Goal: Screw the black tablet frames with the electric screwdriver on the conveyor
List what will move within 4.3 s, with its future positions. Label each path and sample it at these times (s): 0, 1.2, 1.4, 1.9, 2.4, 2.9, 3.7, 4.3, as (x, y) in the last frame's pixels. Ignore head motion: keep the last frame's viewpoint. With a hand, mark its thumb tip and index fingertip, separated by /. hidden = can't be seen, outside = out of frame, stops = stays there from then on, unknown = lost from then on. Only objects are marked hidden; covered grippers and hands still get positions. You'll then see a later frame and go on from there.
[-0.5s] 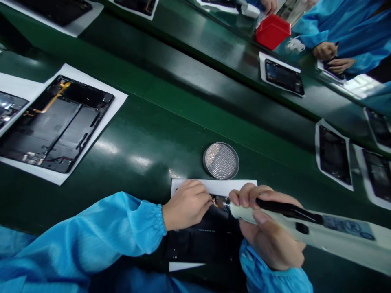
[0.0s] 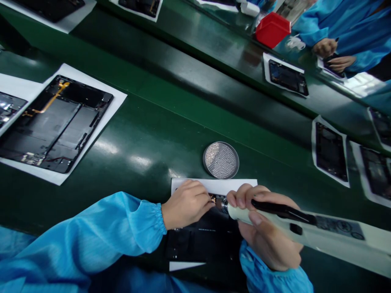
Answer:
white electric screwdriver: (309, 229) (325, 214) (319, 210) (295, 212) (283, 206) (281, 210) (293, 176) (287, 175)
left hand: (215, 204)/(207, 205) (208, 197)/(206, 197) (210, 198)/(208, 195) (209, 200)/(204, 198) (209, 200)/(204, 198) (209, 204)/(206, 199) (214, 219)/(212, 198) (215, 219)/(213, 199)
right hand: (251, 209)/(259, 199) (263, 197)/(273, 176) (259, 193)/(266, 174) (237, 192)/(245, 186) (232, 190)/(240, 185) (229, 194)/(236, 189) (240, 165)/(250, 156) (237, 164)/(246, 156)

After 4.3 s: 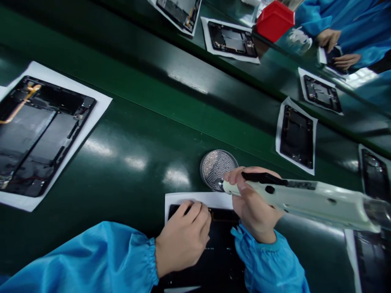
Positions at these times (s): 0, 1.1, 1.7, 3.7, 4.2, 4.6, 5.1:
white electric screwdriver: (296, 199) (295, 199) (334, 240) hidden hidden hidden (371, 203)
black tablet frame on white sheet: (206, 248) (206, 248) (206, 248) (207, 226) (190, 163) (166, 69) (151, 64)
black tablet frame on white sheet: (297, 136) (297, 136) (297, 136) (297, 136) (297, 136) (297, 136) (282, 110)
left hand: (213, 235)/(211, 212) (212, 234)/(211, 211) (212, 232)/(209, 211) (189, 192)/(193, 192) (185, 130)/(191, 129) (207, 92)/(207, 82) (231, 116)/(225, 113)
right hand: (237, 180)/(248, 172) (237, 180)/(249, 173) (261, 207)/(274, 196) unknown

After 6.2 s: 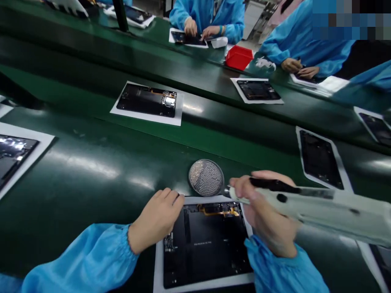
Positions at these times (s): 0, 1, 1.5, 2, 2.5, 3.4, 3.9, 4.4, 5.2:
white electric screwdriver: (312, 207) (246, 185) (273, 205) (275, 219) (271, 219) (261, 216) (255, 215) (271, 217) (253, 189)
left hand: (171, 207)/(181, 202) (181, 209)/(182, 209) (190, 208)/(190, 211) (202, 208)/(199, 208) (204, 212)/(198, 215) (201, 217)/(198, 213) (202, 218)/(198, 215) (204, 226)/(204, 210) (209, 236)/(205, 210)
right hand: (248, 190)/(258, 176) (211, 182)/(215, 173) (228, 192)/(232, 182) (227, 203)/(232, 193) (223, 203)/(227, 194) (218, 203)/(222, 196) (215, 205)/(217, 199) (224, 202)/(228, 191) (215, 181)/(221, 173)

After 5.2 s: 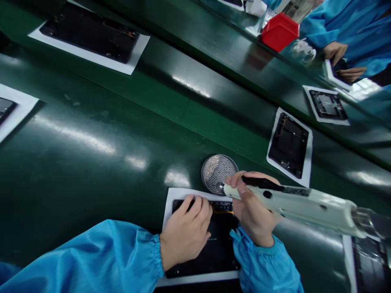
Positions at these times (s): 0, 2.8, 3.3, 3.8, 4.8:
white electric screwdriver: (293, 204) hidden hidden outside hidden
black tablet frame on white sheet: (203, 238) (193, 172) (161, 78) stops
black tablet frame on white sheet: (288, 145) (288, 145) (288, 145) (289, 129) (248, 274)
left hand: (213, 232)/(212, 204) (196, 146)/(197, 137) (220, 119)/(220, 113) (230, 133)/(227, 129) (208, 210)/(221, 209)

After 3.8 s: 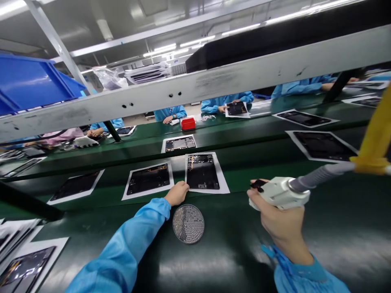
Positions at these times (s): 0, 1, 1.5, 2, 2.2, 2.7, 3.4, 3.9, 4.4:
white electric screwdriver: (278, 193) hidden hidden (194, 221) (194, 221) (196, 224) (221, 243) (218, 246) (215, 247)
black tablet frame on white sheet: (202, 172) outside outside outside stops
left hand: (192, 188)/(191, 186) (181, 263)/(195, 257) (183, 265)/(184, 269) (185, 264)/(186, 272) (184, 264)/(185, 272) (184, 264)/(184, 272) (201, 266)/(202, 270) (201, 282)/(204, 272) (203, 285)/(205, 272)

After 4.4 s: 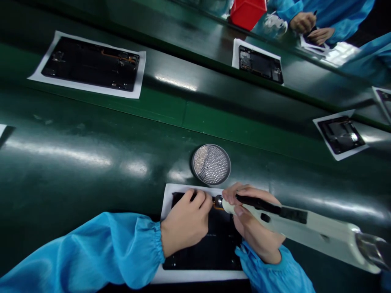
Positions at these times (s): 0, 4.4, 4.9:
white electric screwdriver: (292, 225) (289, 211) (291, 190)
right hand: (234, 205)/(240, 194) (275, 203)/(283, 176) (238, 177)/(248, 164)

